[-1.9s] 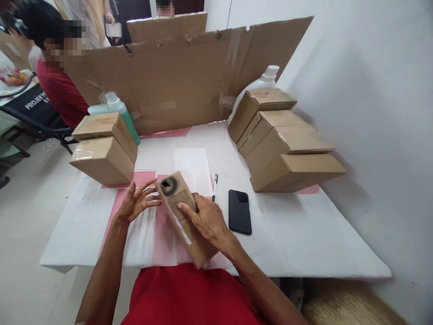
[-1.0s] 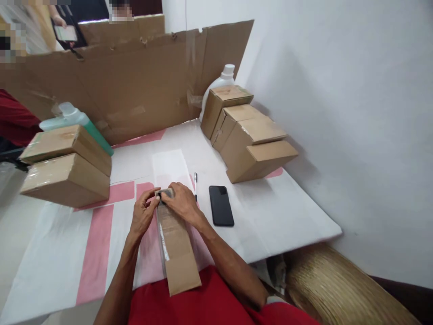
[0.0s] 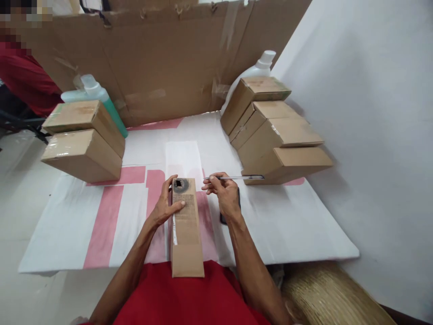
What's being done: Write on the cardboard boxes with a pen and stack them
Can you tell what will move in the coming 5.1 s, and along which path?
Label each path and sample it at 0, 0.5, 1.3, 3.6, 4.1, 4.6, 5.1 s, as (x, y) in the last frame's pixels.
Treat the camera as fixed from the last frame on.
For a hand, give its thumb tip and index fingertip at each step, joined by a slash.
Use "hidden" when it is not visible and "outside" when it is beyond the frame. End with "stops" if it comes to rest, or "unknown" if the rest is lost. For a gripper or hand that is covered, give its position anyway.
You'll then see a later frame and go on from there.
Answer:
pen: (235, 178) (209, 182) (214, 165) (207, 179) stops
black smartphone: (230, 206) (230, 206) (230, 206) (182, 202) (182, 204) (188, 215) (231, 200)
right hand: (209, 176)/(208, 179) (192, 178)/(186, 183) (209, 175)/(210, 178) (189, 190)/(169, 194) (191, 192)/(169, 196) (204, 204)/(177, 215) (234, 194)/(227, 195)

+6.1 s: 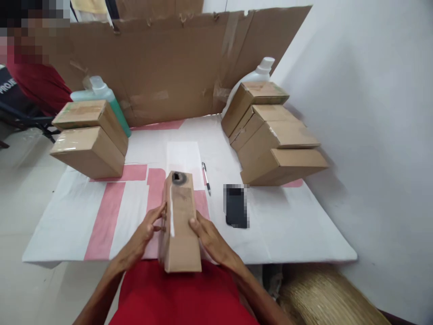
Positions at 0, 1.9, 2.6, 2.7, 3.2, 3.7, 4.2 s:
long cardboard box with white label: (181, 222) (79, 168) stops
flat cardboard box with printed text: (284, 167) (284, 167) (226, 167) (185, 173) (174, 175) (167, 172) (174, 179)
left hand: (148, 223)/(164, 205) (171, 211)/(147, 188) (210, 195)/(199, 170) (175, 197)/(166, 178) (149, 201)/(150, 183) (169, 189)/(160, 166) (153, 173)/(152, 162)
right hand: (189, 219)/(179, 208) (247, 194)/(240, 184) (255, 193)/(250, 176) (216, 192)/(214, 177) (189, 181)/(186, 178) (192, 183)/(183, 184) (185, 193)/(192, 179)

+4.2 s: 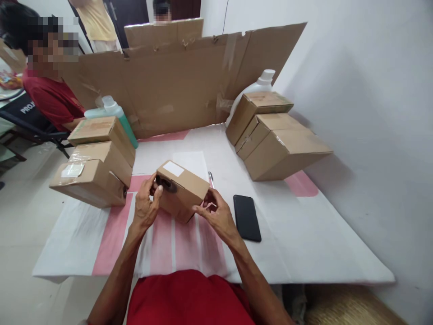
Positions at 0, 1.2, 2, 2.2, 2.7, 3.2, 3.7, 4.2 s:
flat cardboard box with printed text: (181, 190) (193, 239) (198, 234) (199, 233) (196, 238) (196, 237) stops
pen: (211, 181) (211, 181) (213, 185) (218, 183) (198, 204) (200, 196) (218, 182) (221, 185)
left hand: (161, 184)/(160, 173) (175, 210)/(171, 197) (179, 211)/(174, 198) (187, 227)/(170, 197) (188, 233)/(171, 200) (188, 234)/(170, 201) (186, 230)/(169, 200) (187, 229)/(170, 200)
right hand: (193, 205)/(200, 189) (185, 207)/(187, 202) (214, 194)/(218, 195) (218, 192)/(219, 196) (183, 208)/(182, 207) (192, 205)/(192, 210) (217, 190)/(218, 191) (234, 220)/(254, 218)

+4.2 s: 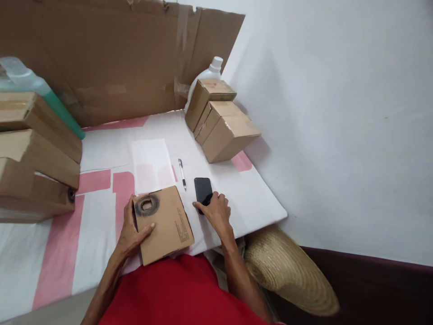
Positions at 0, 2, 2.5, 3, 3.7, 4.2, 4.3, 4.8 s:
flat cardboard box with printed text: (162, 224) hidden hidden (149, 234) (166, 223) (162, 224) (150, 228) (26, 252)
black smartphone: (204, 194) (150, 221) (154, 225) (173, 208) (205, 196) stops
right hand: (196, 201)/(211, 196) (157, 208)/(136, 219) (160, 210)/(139, 226) (189, 197)/(162, 209) (210, 193)/(209, 194) (188, 241)/(186, 212) (181, 243)/(182, 209) (121, 223)/(124, 199)

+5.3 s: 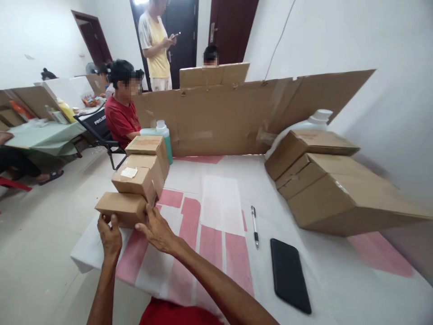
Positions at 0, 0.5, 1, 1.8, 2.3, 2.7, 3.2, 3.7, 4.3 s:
squarish cardboard box with torn corner: (352, 203) (352, 203) (341, 205) (214, 198) (212, 205) (210, 204) (216, 224) (236, 237) (239, 253)
left hand: (113, 215)/(105, 210) (179, 240)/(177, 234) (322, 207)/(294, 189) (196, 232)/(190, 212) (197, 221)/(191, 207) (199, 223)/(193, 203) (199, 215)/(194, 200) (221, 223)/(214, 199) (212, 221)/(216, 209)
right hand: (134, 228)/(141, 201) (334, 233)/(338, 227) (410, 248)/(375, 231) (238, 214)/(233, 203) (240, 217)/(231, 218) (248, 224)/(231, 218) (252, 228)/(247, 243) (240, 218)/(247, 199) (247, 220)/(242, 212)

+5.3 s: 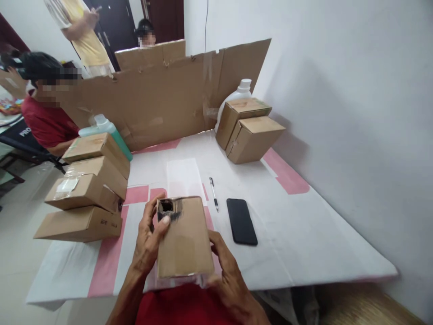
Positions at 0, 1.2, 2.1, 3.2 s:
squarish cardboard box with torn corner: (184, 240) (183, 241) (192, 242) (185, 251)
left hand: (163, 215)/(159, 195) (171, 231)/(164, 200) (180, 233)/(171, 204) (172, 234)/(162, 210)
right hand: (213, 273)/(199, 233) (217, 197)/(219, 201) (192, 208)/(193, 210) (232, 226)/(251, 223)

